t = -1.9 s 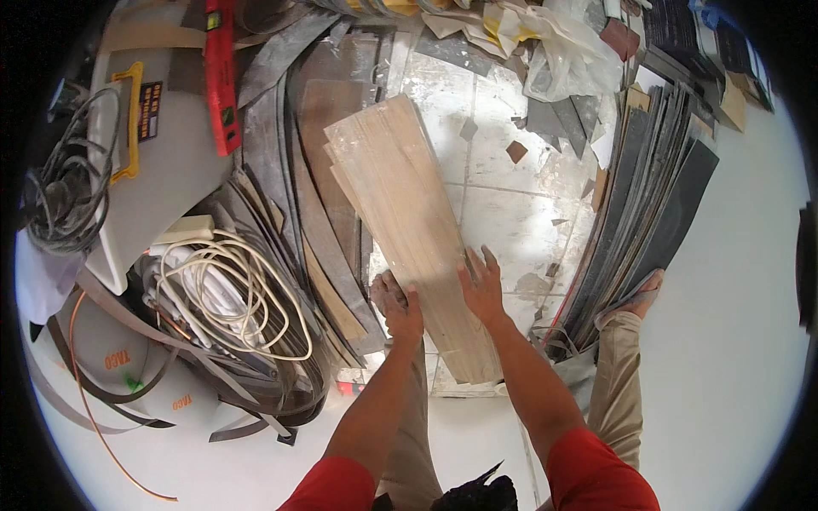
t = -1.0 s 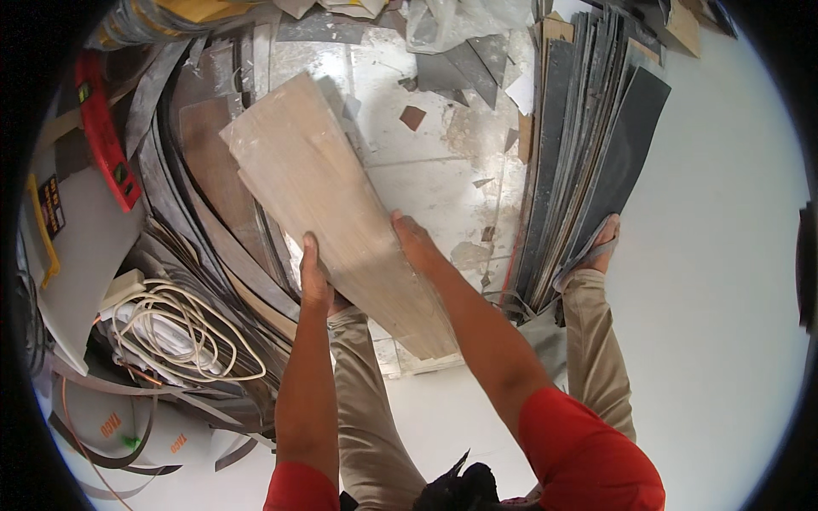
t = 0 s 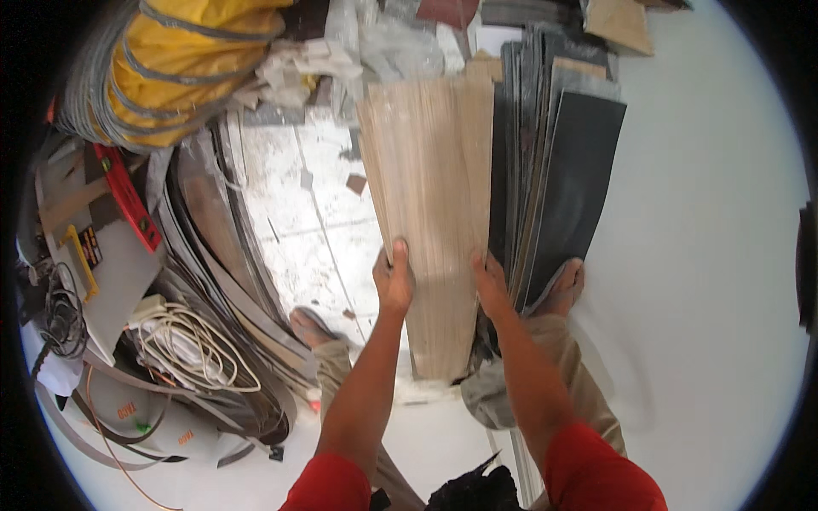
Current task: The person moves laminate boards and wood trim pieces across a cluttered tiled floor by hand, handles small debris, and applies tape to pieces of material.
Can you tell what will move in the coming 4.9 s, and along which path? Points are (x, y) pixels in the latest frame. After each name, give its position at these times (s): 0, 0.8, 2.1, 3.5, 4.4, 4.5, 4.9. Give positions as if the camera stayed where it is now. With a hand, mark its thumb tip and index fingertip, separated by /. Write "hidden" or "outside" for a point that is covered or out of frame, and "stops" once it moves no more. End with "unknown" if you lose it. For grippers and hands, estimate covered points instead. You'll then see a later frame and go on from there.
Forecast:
stack of light wood-grain laminate planks: (435, 230) (457, 253) (443, 278) stops
bunch of dusty gray-brown and tan laminate planks: (198, 255) (198, 255) (198, 255) (212, 282) (224, 265) (219, 255) (221, 259)
left hand: (401, 239)/(400, 241) (442, 290)/(415, 283) (314, 383)/(312, 378) (254, 358)/(268, 356) (284, 364)/(267, 351) (284, 364)/(266, 351) (293, 364)/(274, 351)
right hand: (471, 250)/(480, 245) (491, 276)/(515, 260) (332, 324)/(349, 309) (270, 305)/(294, 293) (215, 290)/(234, 280) stops

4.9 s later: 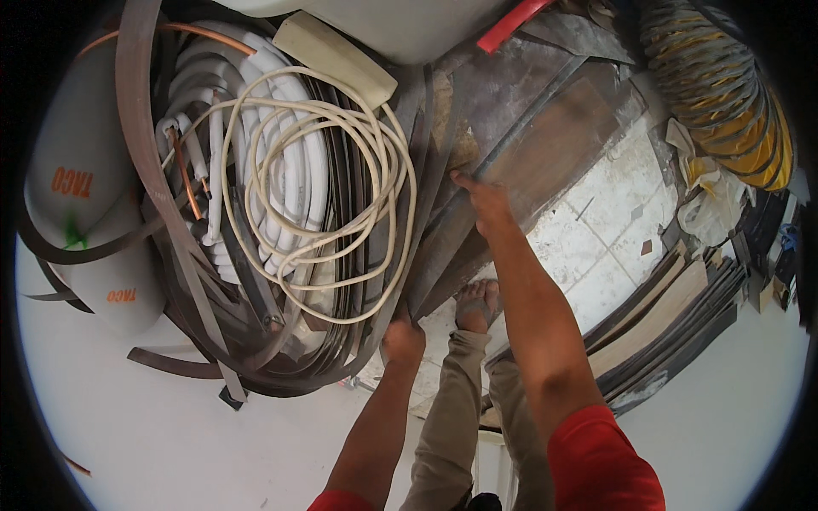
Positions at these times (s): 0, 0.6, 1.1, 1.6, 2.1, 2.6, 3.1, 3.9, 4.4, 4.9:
bunch of dusty gray-brown and tan laminate planks: (483, 153) (494, 216) (530, 315) (558, 321) (540, 282) (531, 282) (593, 398) (622, 452) (644, 415) (658, 334)
left hand: (410, 325)/(396, 294) (399, 422)/(393, 396) outside outside/(326, 501) (386, 473)/(338, 455) (392, 459)/(372, 429) outside outside outside (718, 457)/(706, 422)
right hand: (453, 173)/(465, 182) (481, 292)/(488, 287) (510, 401)/(516, 371) (505, 431)/(491, 407) (498, 393)/(486, 374) (459, 425)/(448, 394) (482, 403)/(458, 380) (560, 457)/(545, 433) (673, 457)/(668, 424) (719, 455)/(714, 407)

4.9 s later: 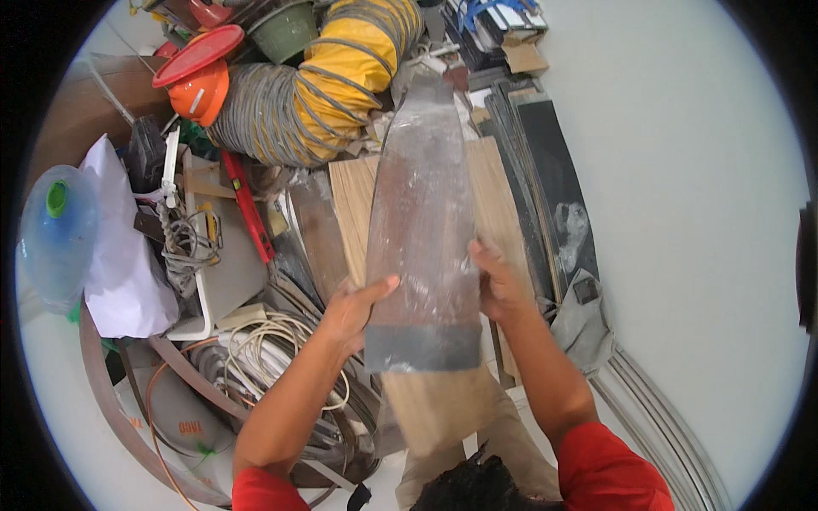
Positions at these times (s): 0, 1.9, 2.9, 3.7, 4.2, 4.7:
bunch of dusty gray-brown and tan laminate planks: (422, 249) (519, 309) (525, 257) (504, 271) (493, 265) (489, 264)
gray cloth: (582, 326) (582, 326) (582, 326) (582, 326) (577, 350) (582, 402)
small black square object: (585, 291) (585, 291) (585, 291) (585, 291) (583, 304) (571, 317)
left hand: (396, 279)/(397, 272) (513, 320)/(506, 316) (527, 281)/(518, 277) (494, 264)/(474, 279) (492, 268)/(475, 279) (490, 272)/(472, 277)
right hand: (471, 245)/(461, 228) (574, 394)/(579, 385) (563, 375)/(579, 359) (541, 363)/(553, 354) (585, 378)/(581, 382) (599, 446)/(589, 446)

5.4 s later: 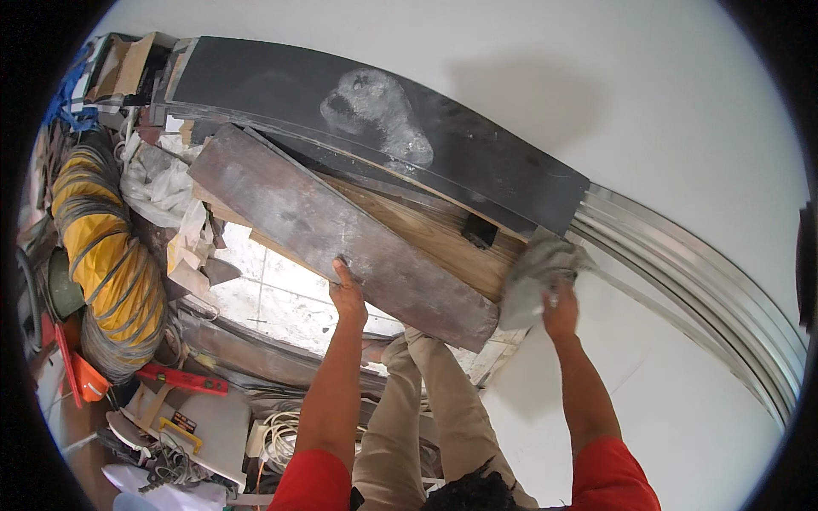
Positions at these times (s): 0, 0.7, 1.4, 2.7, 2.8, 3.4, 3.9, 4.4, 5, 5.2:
bunch of dusty gray-brown and tan laminate planks: (343, 239) (347, 241) (361, 217) (319, 200) (305, 212) (299, 220) stops
gray cloth: (539, 275) (564, 283) (564, 283) (564, 283) (564, 283) (564, 283) hidden hidden hidden hidden
small black square object: (479, 231) (510, 271) hidden hidden hidden hidden hidden hidden hidden hidden
left hand: (334, 261)/(343, 268) (332, 262)/(356, 265) (384, 233)/(383, 242) (310, 217)/(313, 223) (323, 229)/(317, 239) (391, 384)/(390, 380) (427, 386)/(425, 375) (422, 371)/(424, 360) (392, 382)/(405, 365) (392, 378)/(407, 358)
right hand: (542, 299)/(557, 279) (505, 285)/(538, 256) (471, 327)/(500, 283) (440, 263)/(459, 226) (440, 273)/(456, 237) (364, 355)/(367, 336) (319, 376)/(323, 348) (313, 364)/(325, 348) stops

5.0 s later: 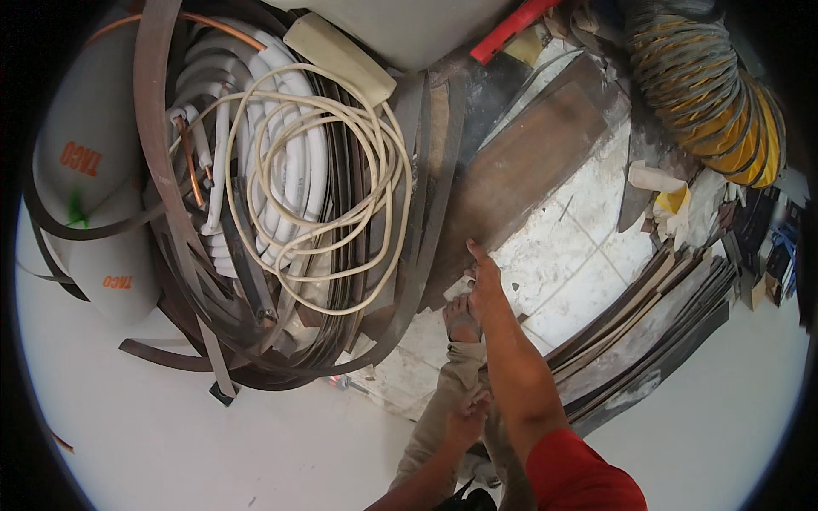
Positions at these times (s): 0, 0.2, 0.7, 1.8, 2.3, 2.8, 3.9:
bunch of brown laminate planks: (511, 185) (516, 182) (521, 173) (494, 290) (492, 307) (499, 319) (581, 401)
left hand: (487, 396)/(478, 387) (491, 396)/(485, 388) (486, 396)/(486, 386) (336, 390)/(327, 389) (437, 308)/(423, 284) (434, 337)/(415, 317) (426, 505)/(425, 467)
right hand: (471, 241)/(471, 248) (470, 242)/(471, 250) (455, 236)/(463, 233) (475, 335)/(484, 318) (486, 351)/(499, 338) (500, 367)/(511, 349) (544, 458)/(531, 422)

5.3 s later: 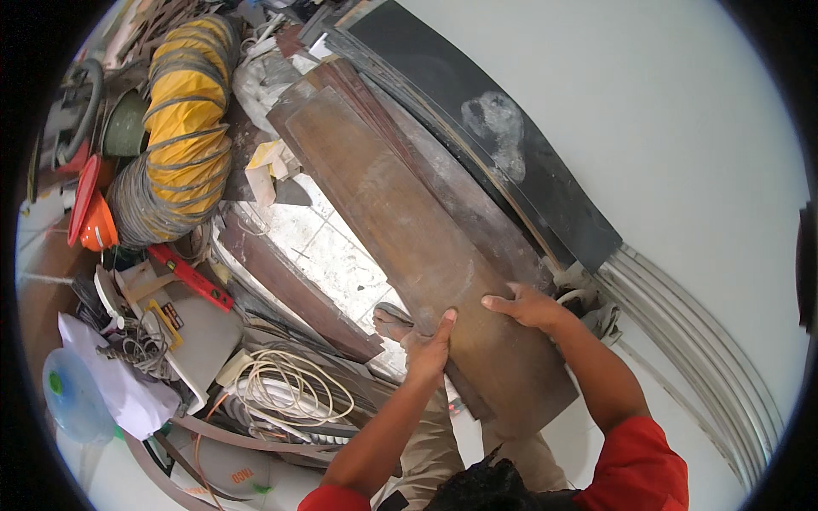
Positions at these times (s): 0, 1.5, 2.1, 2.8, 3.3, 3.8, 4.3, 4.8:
bunch of brown laminate planks: (428, 255) (419, 188) (406, 169) stops
dark reddish-brown laminate planks: (291, 287) (291, 287) (291, 287) (290, 293) (278, 292) (277, 291) (273, 296) (282, 330)
left hand: (453, 311)/(443, 307) (448, 379)/(440, 379) (452, 417)/(444, 412) (430, 438)/(420, 433) (429, 435)/(419, 431) (425, 433)/(416, 429) (427, 433)/(416, 430) (444, 426)/(435, 421)
right hand: (485, 302)/(494, 292) (507, 301)/(512, 291) (450, 306)/(456, 296) (328, 289)/(340, 275) (314, 304)/(329, 288) (315, 298)/(335, 291) (306, 307)/(321, 297) (309, 304)/(318, 289)

